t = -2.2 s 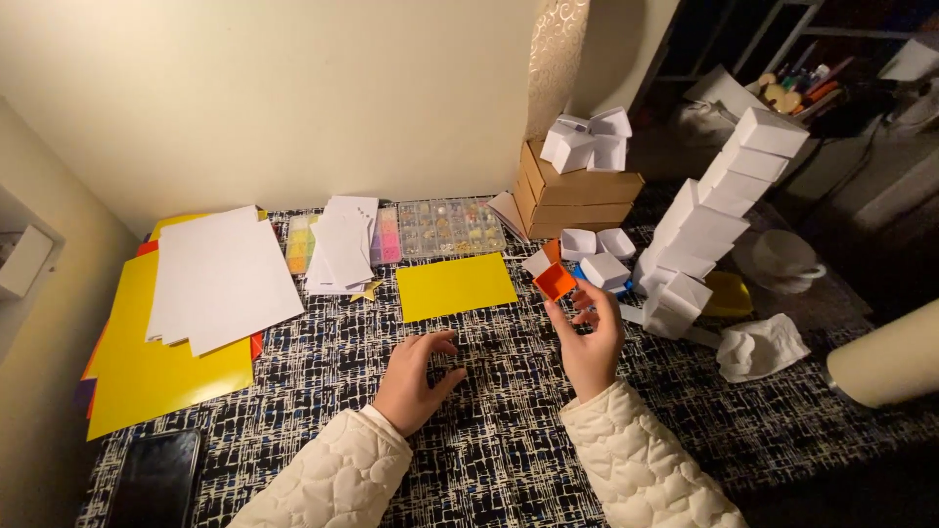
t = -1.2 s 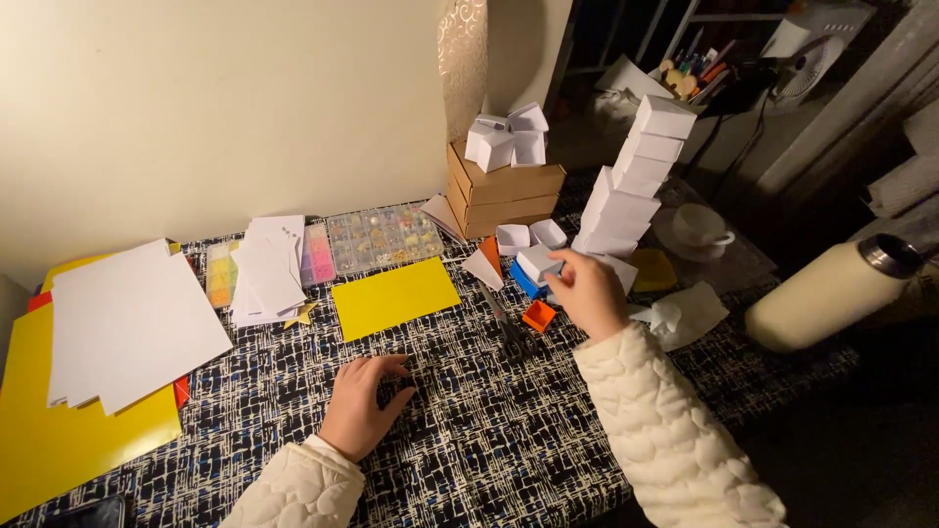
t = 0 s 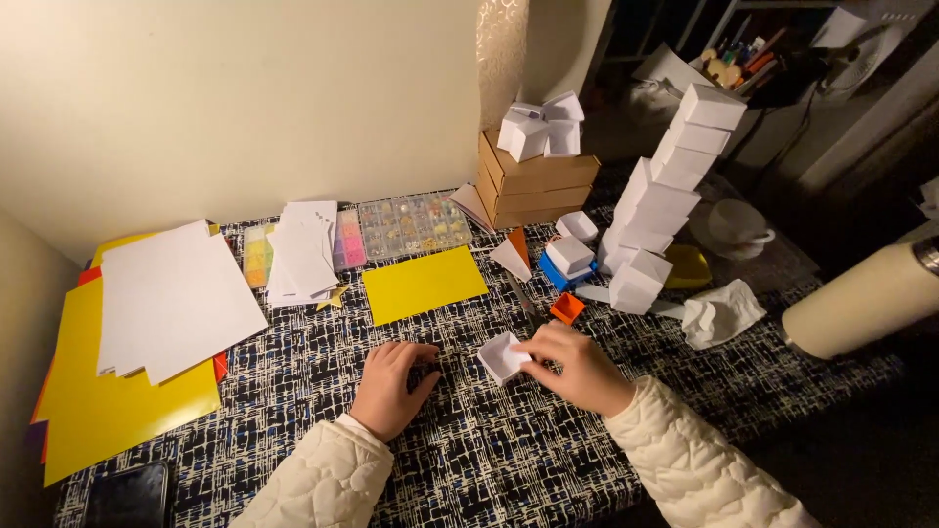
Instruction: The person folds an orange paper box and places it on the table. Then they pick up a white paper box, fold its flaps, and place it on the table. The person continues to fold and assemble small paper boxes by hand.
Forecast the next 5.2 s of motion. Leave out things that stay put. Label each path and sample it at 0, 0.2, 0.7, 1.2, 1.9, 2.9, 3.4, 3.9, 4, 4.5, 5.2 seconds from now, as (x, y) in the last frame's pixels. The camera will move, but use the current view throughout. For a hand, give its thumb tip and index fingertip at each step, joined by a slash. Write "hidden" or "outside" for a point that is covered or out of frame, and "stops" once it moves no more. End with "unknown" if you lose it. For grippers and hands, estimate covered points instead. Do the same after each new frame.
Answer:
small orange paper box: (566, 308) (566, 308) (539, 329) (522, 341) (498, 358) stops
white paper box lid: (577, 226) (577, 226) (577, 226) (577, 226) (577, 226) (577, 226) (566, 224) (551, 222) (548, 222) (515, 310) (548, 359)
right hand: (523, 367)/(513, 350) (564, 331)/(587, 292) (547, 341)/(532, 318) (517, 355)/(482, 349) (509, 372)/(497, 350) (517, 377)/(503, 359) (575, 221)/(570, 220) (556, 224)/(560, 245) (553, 218)/(548, 218) (538, 314)/(529, 282) (563, 387)/(551, 335)

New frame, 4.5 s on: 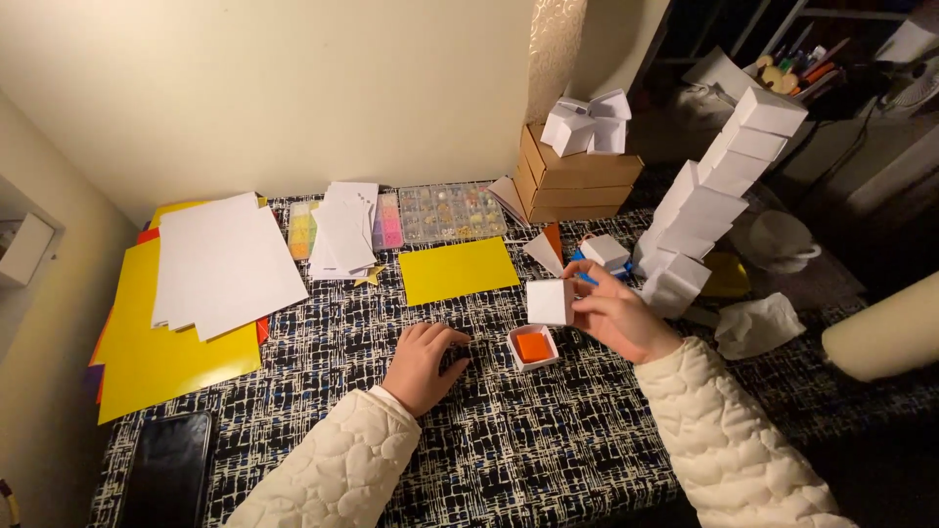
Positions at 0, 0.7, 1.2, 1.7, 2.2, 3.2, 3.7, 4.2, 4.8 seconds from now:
small orange paper box: (533, 346) (533, 346) (533, 346) (481, 345) (465, 346) hidden hidden hidden hidden
white paper box base: (533, 349) (533, 349) (533, 349) (480, 349) (470, 349) stops
white paper box lid: (549, 302) (577, 354) (537, 331) (492, 311) (480, 325) (481, 336) (484, 336) (480, 337) (475, 336)
left hand: (462, 360)/(466, 343) (462, 363)/(465, 344) (462, 361)/(466, 342) (470, 371)/(457, 313) (467, 362)/(459, 316) (470, 365)/(467, 319) (470, 361)/(472, 315) (470, 357)/(475, 326) (465, 352)/(474, 331)
right hand: (572, 307)/(565, 275) (591, 382)/(582, 331) (547, 368)/(539, 311) (497, 344)/(499, 293) (491, 354)/(481, 301) (487, 352)/(482, 311) (488, 352)/(475, 321) (479, 368)/(490, 334) (486, 367)/(483, 329)

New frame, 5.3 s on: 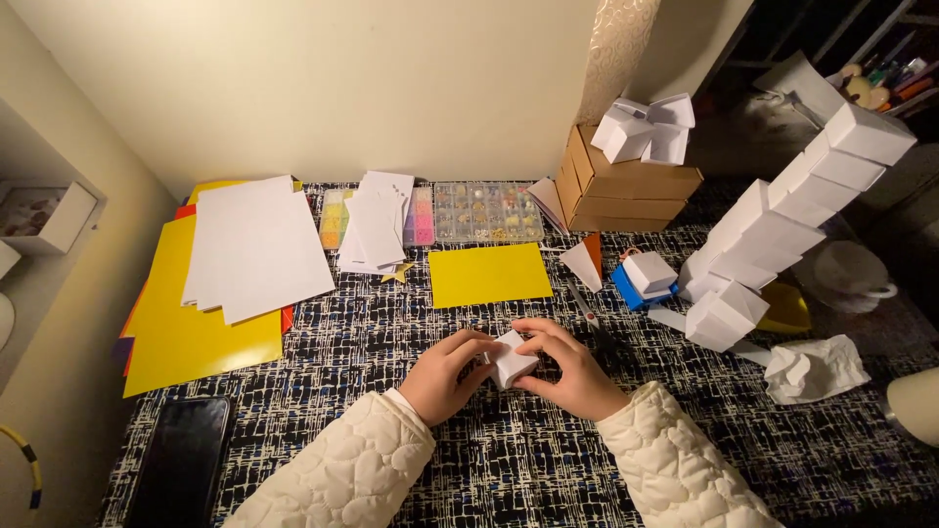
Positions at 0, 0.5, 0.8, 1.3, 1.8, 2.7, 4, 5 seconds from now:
left hand: (492, 363)/(501, 347) (506, 378)/(502, 354) (505, 376)/(503, 357) (511, 380)/(504, 359) (504, 376)/(502, 364) (503, 382)/(505, 367) (493, 381)/(496, 340) (499, 382)/(502, 348)

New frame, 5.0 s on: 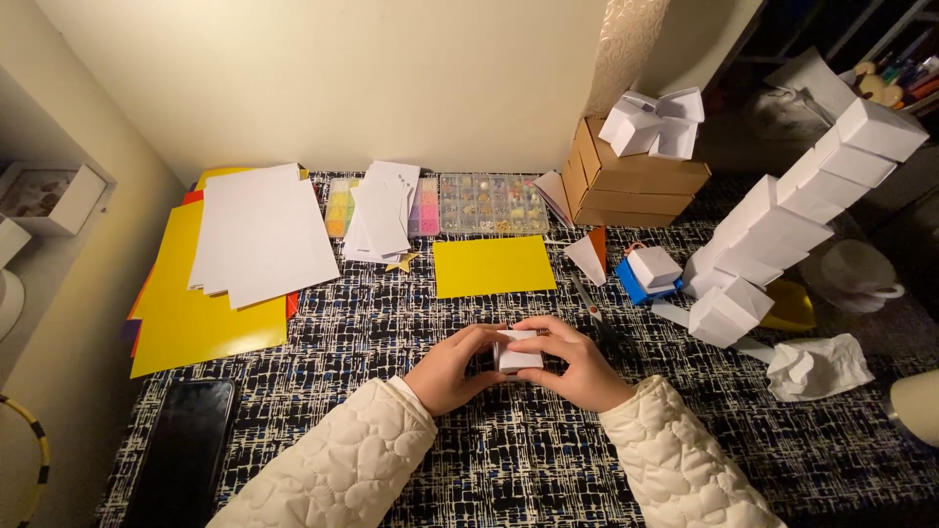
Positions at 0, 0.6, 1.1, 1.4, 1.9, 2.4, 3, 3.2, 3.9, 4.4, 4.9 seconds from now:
left hand: (502, 373)/(505, 339) (503, 374)/(505, 345) (502, 366)/(508, 343) (504, 364)/(504, 350) (501, 364)/(516, 359) (500, 362)/(521, 355) (498, 366)/(526, 354) (499, 367)/(525, 353) (503, 372)/(517, 349) (507, 379)/(518, 339) (503, 386)/(505, 337)
right hand: (518, 372)/(509, 349) (518, 371)/(510, 349) (516, 370)/(508, 345) (519, 372)/(517, 340) (532, 374)/(522, 343) (530, 375)/(518, 336) (532, 371)/(522, 333) (529, 371)/(521, 336) (534, 370)/(528, 326) (535, 357)/(527, 354) (531, 363)/(528, 351)

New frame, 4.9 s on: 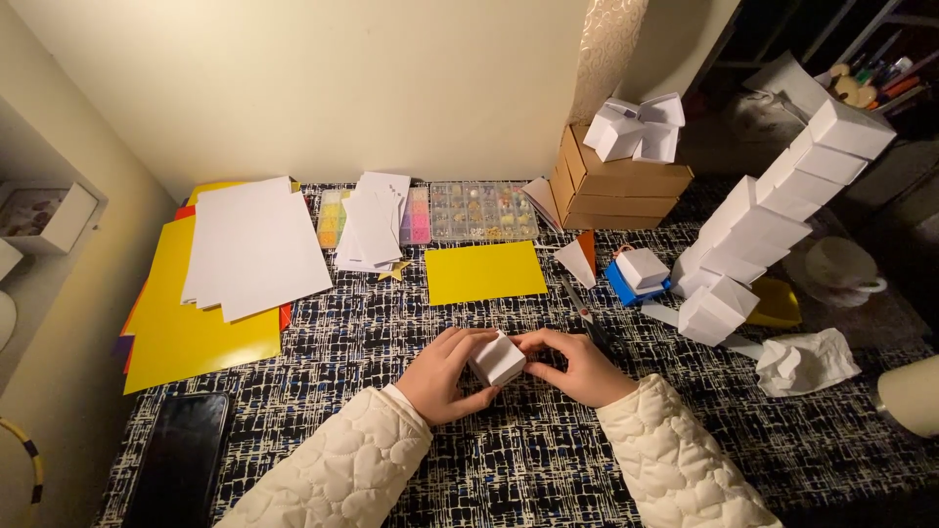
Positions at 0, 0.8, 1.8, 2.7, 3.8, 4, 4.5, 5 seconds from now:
left hand: (495, 390)/(495, 340) (491, 392)/(506, 357) (485, 391)/(505, 363) (483, 386)/(518, 367) (482, 386)/(512, 369) (482, 387)/(511, 370) (482, 383)/(509, 356) (480, 377)/(489, 364)
right hand: (522, 365)/(519, 354) (523, 368)/(527, 367) (520, 381)/(503, 332) (515, 383)/(507, 340) (519, 378)/(517, 366) (519, 377)/(518, 355) (515, 379)/(508, 342) (519, 377)/(509, 358)

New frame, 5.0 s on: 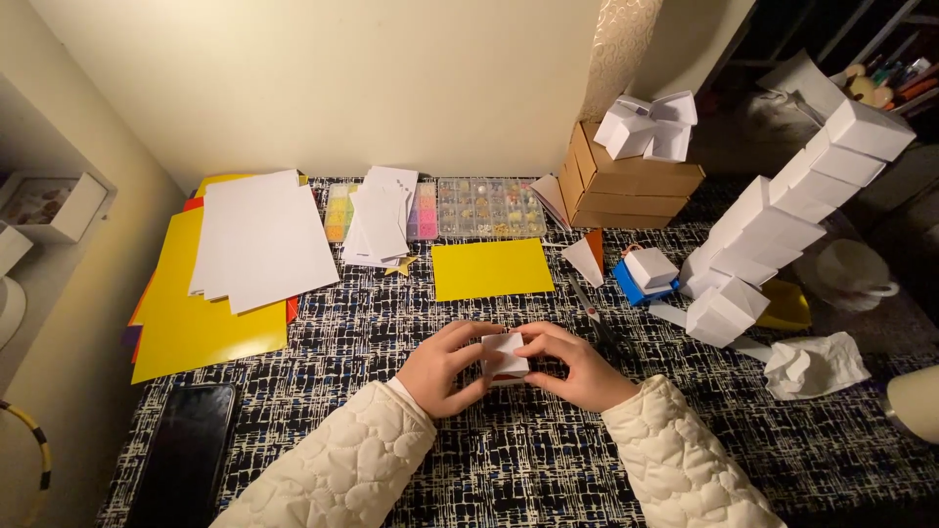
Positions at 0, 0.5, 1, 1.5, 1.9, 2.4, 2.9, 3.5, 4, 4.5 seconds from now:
left hand: (486, 374)/(495, 360) (487, 377)/(498, 359) (489, 372)/(501, 356) (488, 371)/(504, 362) (495, 379)/(500, 363) (495, 372)/(495, 369) (493, 367)/(498, 362) (493, 369)/(495, 327) (494, 376)/(490, 336) (497, 374)/(496, 329)
right hand: (525, 374)/(515, 355) (526, 374)/(516, 355) (525, 374)/(517, 354) (526, 373)/(518, 356) (525, 370)/(519, 356) (524, 367)/(518, 358) (522, 367)/(523, 313) (522, 378)/(516, 328) (523, 377)/(523, 321) (523, 379)/(525, 327)

